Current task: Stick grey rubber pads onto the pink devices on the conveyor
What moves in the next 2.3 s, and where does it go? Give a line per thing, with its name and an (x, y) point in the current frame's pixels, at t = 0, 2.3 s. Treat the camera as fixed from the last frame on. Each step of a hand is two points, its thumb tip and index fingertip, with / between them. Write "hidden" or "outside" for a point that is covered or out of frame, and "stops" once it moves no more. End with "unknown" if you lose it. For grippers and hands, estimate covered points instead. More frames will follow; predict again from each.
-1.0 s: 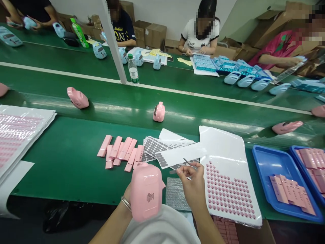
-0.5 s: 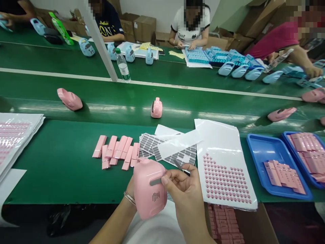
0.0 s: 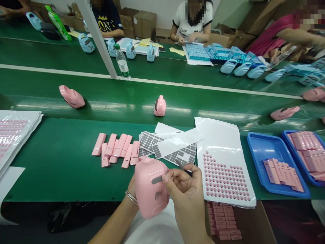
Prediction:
pink device with handle: (151, 188) (147, 181)
grey rubber pad: (157, 180) (153, 168)
grey rubber pad: (184, 169) (154, 202)
left hand: (156, 167)/(154, 176) (149, 174)/(151, 171)
right hand: (166, 174)/(182, 168) (161, 196)/(160, 204)

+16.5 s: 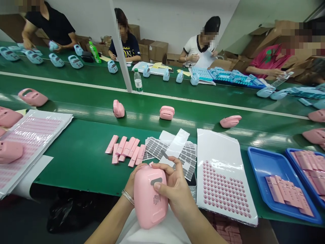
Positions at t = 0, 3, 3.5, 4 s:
pink device with handle: (150, 197) (152, 118) (158, 106) (158, 106)
pink device with handle: (118, 108) (118, 108) (118, 108) (143, 104)
right hand: (157, 183)/(170, 160) (176, 179)/(174, 177) (165, 171)/(161, 164) (162, 166)/(160, 166)

